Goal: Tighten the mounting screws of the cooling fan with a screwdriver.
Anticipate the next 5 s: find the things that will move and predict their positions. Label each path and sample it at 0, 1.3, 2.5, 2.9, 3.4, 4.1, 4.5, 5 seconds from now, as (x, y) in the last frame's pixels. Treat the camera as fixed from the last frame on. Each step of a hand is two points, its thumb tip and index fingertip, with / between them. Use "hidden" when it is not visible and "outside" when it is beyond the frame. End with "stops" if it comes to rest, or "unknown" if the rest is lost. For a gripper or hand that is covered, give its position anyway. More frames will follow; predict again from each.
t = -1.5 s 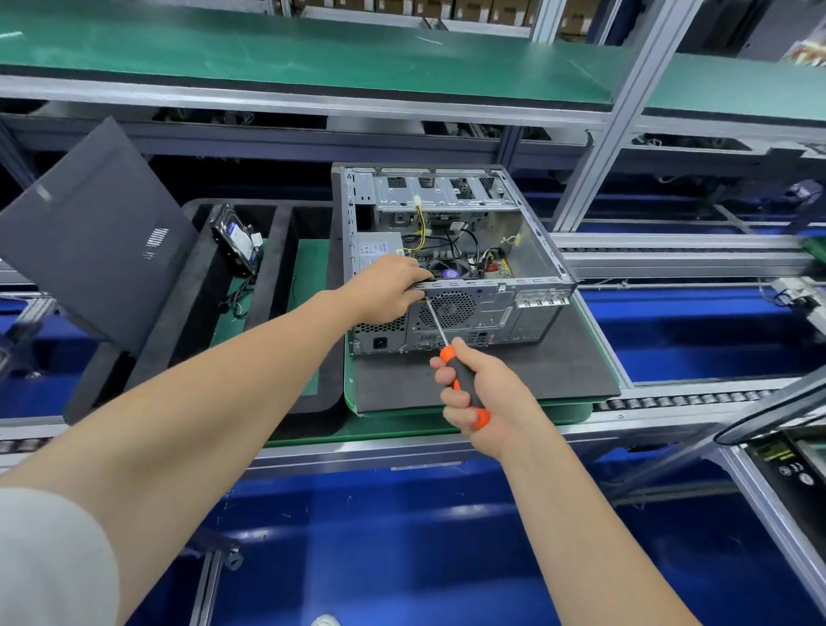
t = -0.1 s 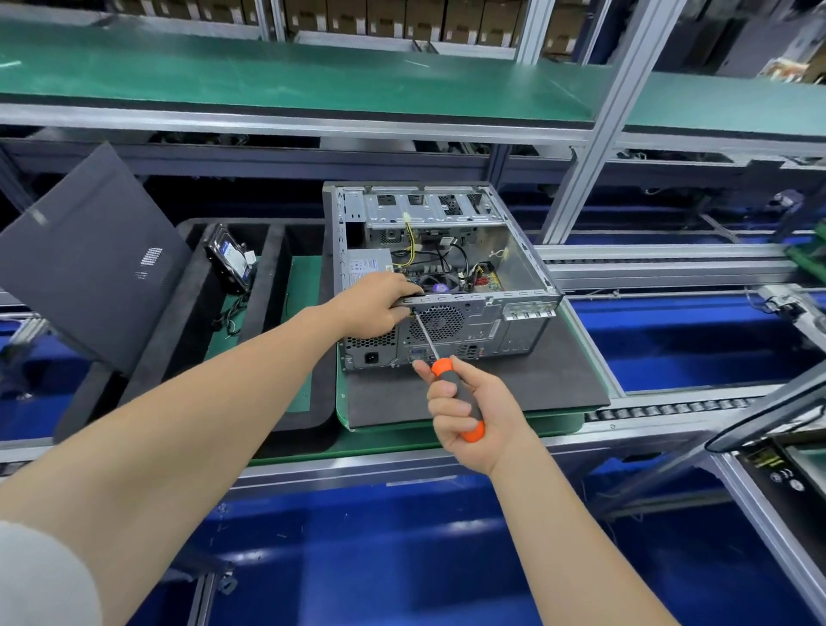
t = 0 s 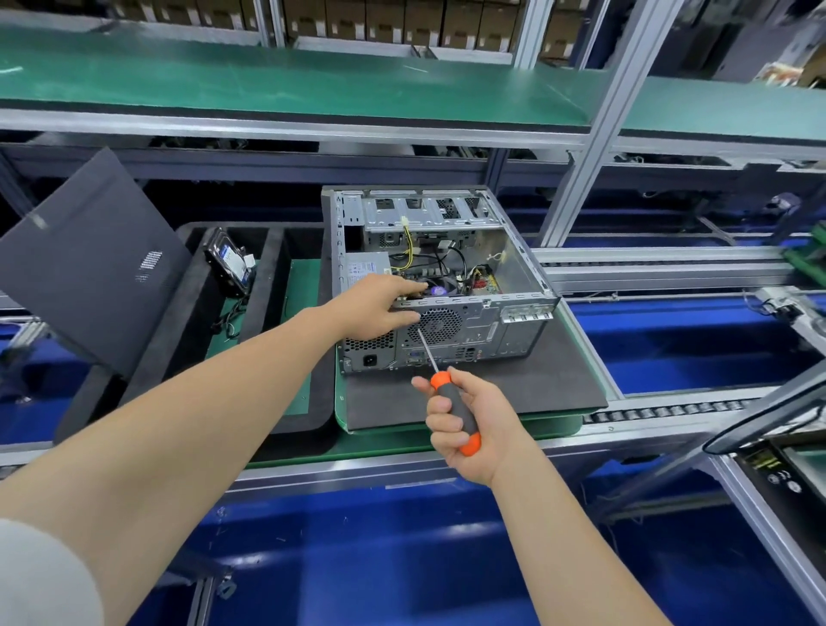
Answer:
orange and black screwdriver: (441, 382) (460, 250) (421, 266) (422, 262) (434, 251) (452, 375) (431, 388) (433, 386)
left hand: (416, 313)/(420, 286) (405, 290)/(398, 306) (412, 293)/(411, 297) (410, 294)/(411, 299) (423, 309)/(418, 294) (414, 317)/(414, 294) (408, 316)/(411, 301) (405, 314)/(401, 305)
right hand: (443, 373)/(413, 387) (455, 260)/(462, 266) (420, 298)/(422, 276) (419, 296)/(422, 269) (419, 290)/(433, 269) (445, 368)/(429, 373) (427, 379)/(410, 377) (428, 376)/(412, 375)

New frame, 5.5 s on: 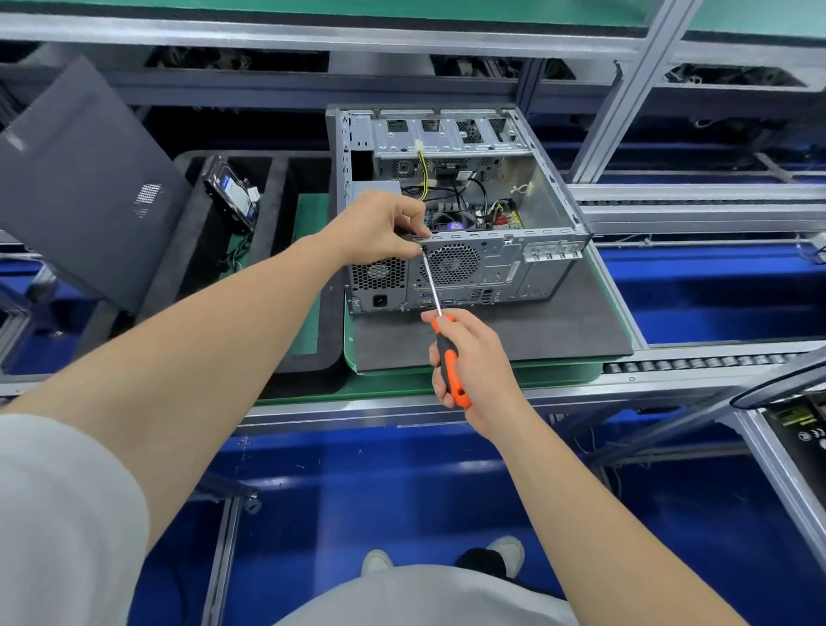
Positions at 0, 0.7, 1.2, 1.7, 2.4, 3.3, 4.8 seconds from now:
orange and black screwdriver: (443, 329) (442, 324) (431, 314) (441, 323) (452, 326) (436, 323) (435, 316)
left hand: (413, 250)/(411, 241) (411, 249)/(413, 242) (415, 251)/(417, 245) (415, 250)/(416, 245) (415, 251)/(417, 245) (416, 248)/(417, 242) (425, 222)/(443, 230)
right hand: (440, 320)/(421, 318) (444, 311)/(420, 310) (444, 307)/(424, 322) (441, 316)/(408, 334) (440, 323)/(460, 333) (416, 318)/(421, 335) (417, 310)/(418, 308)

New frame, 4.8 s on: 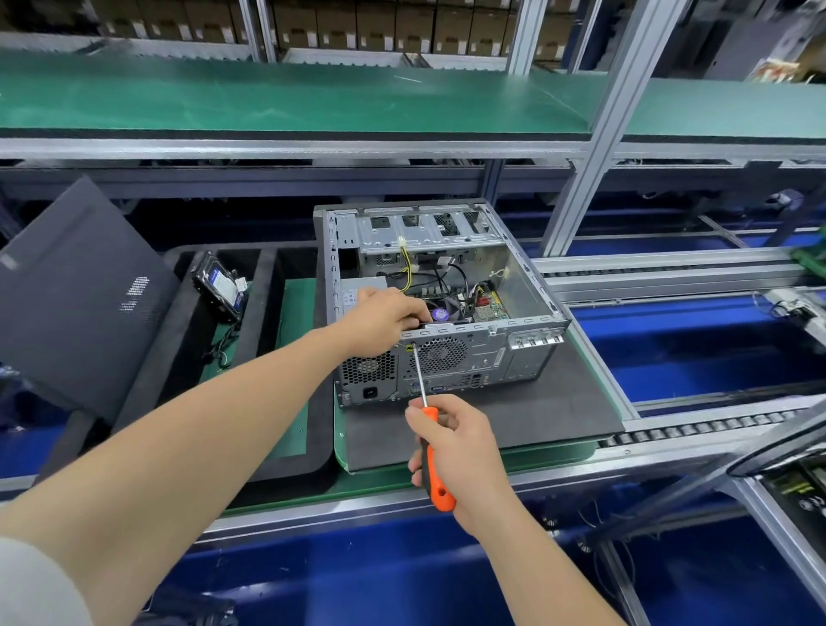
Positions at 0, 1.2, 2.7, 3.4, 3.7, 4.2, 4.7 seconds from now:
orange and black screwdriver: (429, 417) (435, 422) (437, 438) (437, 439) (436, 438) (437, 446) (478, 462)
left hand: (412, 316)/(429, 322) (395, 347)/(401, 351) (420, 355)/(435, 351) (420, 361)/(433, 357) (421, 359)/(438, 360) (421, 365)/(431, 366) (468, 386)/(482, 389)
right hand: (410, 412)/(411, 410) (429, 405)/(412, 419) (430, 424)/(437, 429) (439, 430)/(435, 434) (438, 429)/(434, 433) (440, 439)/(436, 443) (479, 453)/(475, 458)

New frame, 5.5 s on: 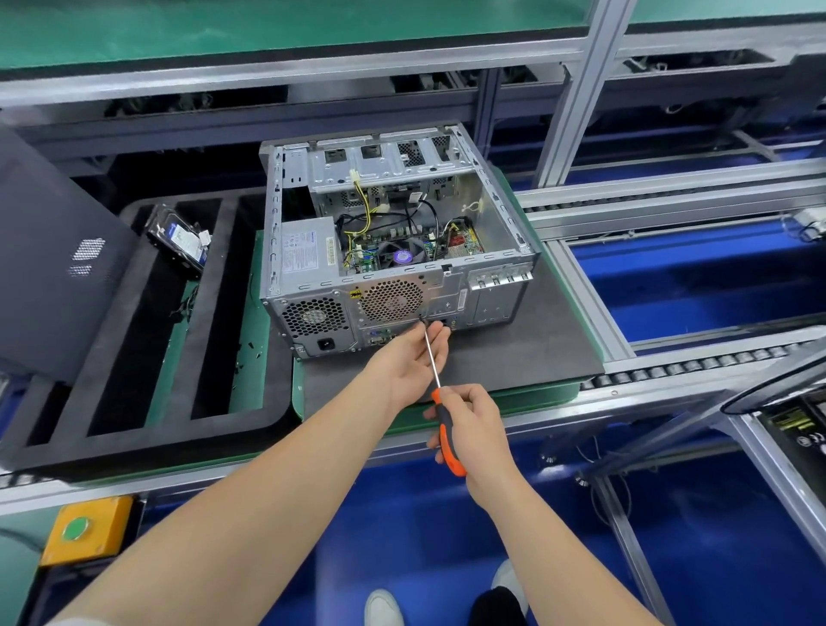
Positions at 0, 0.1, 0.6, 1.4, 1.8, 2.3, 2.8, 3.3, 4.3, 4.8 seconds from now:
left hand: (429, 326)/(444, 327) (428, 326)/(445, 329) (429, 324)/(446, 328) (405, 226)/(408, 236) (434, 261)/(430, 279) (423, 260)/(409, 266) (411, 263)/(407, 275) (434, 253)/(414, 258) (423, 263)/(419, 284) (424, 259)/(420, 276)

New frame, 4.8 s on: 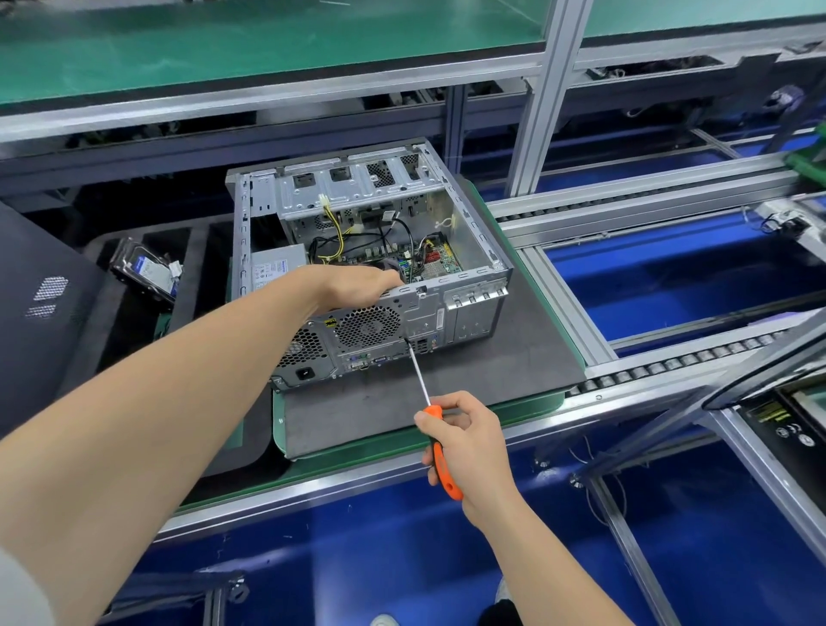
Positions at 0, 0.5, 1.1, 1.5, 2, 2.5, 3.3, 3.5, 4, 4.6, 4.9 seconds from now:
left hand: (398, 280)/(396, 298) (393, 286)/(394, 307) (382, 297)/(399, 310) (397, 281)/(396, 298) (393, 279)/(388, 295) (392, 282)/(383, 294) (394, 281)/(387, 295) (393, 281)/(385, 294) (394, 279)/(382, 288) (393, 280)/(388, 296) (384, 285)/(380, 303)

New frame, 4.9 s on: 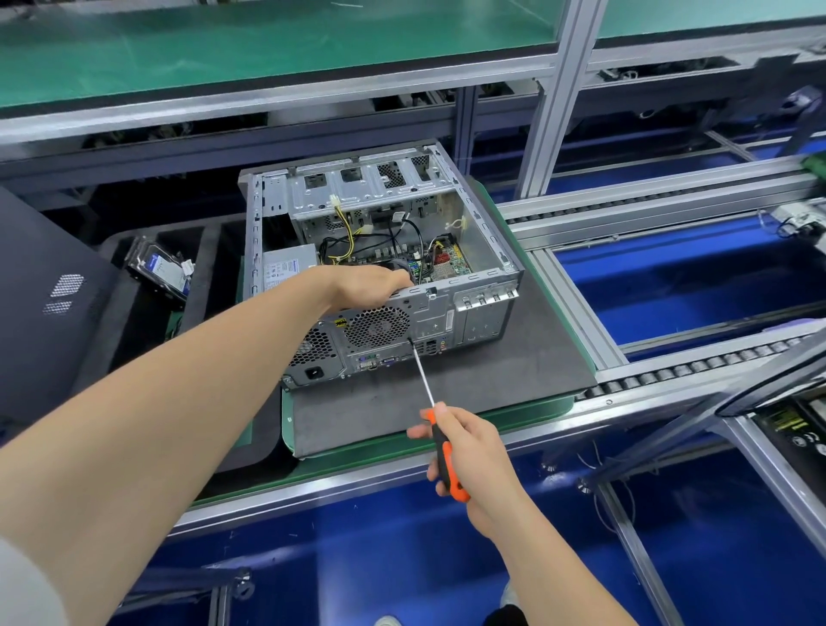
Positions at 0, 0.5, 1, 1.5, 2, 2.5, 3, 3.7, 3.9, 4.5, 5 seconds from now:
orange and black screwdriver: (434, 417) (432, 417) (437, 423) (435, 432) (411, 434) (397, 431) (384, 427) (386, 428) (392, 434) (381, 429) (379, 428)
left hand: (394, 286)/(390, 304) (400, 283)/(396, 298) (411, 282)/(398, 300) (388, 283)/(369, 296) (341, 303)/(353, 304) (343, 306)/(349, 305) (342, 304)/(350, 307) (321, 292)/(354, 304) (318, 290)/(353, 305) (327, 291)/(355, 303) (332, 294)/(356, 303)
right hand: (437, 407)/(420, 417) (434, 402)/(422, 422) (444, 411)/(422, 428) (440, 422)/(420, 437) (416, 422)/(393, 438) (402, 418)/(381, 435) (387, 415)/(368, 434) (384, 415)/(364, 420) (388, 421)/(369, 429) (375, 414)/(357, 425) (375, 414)/(355, 425)

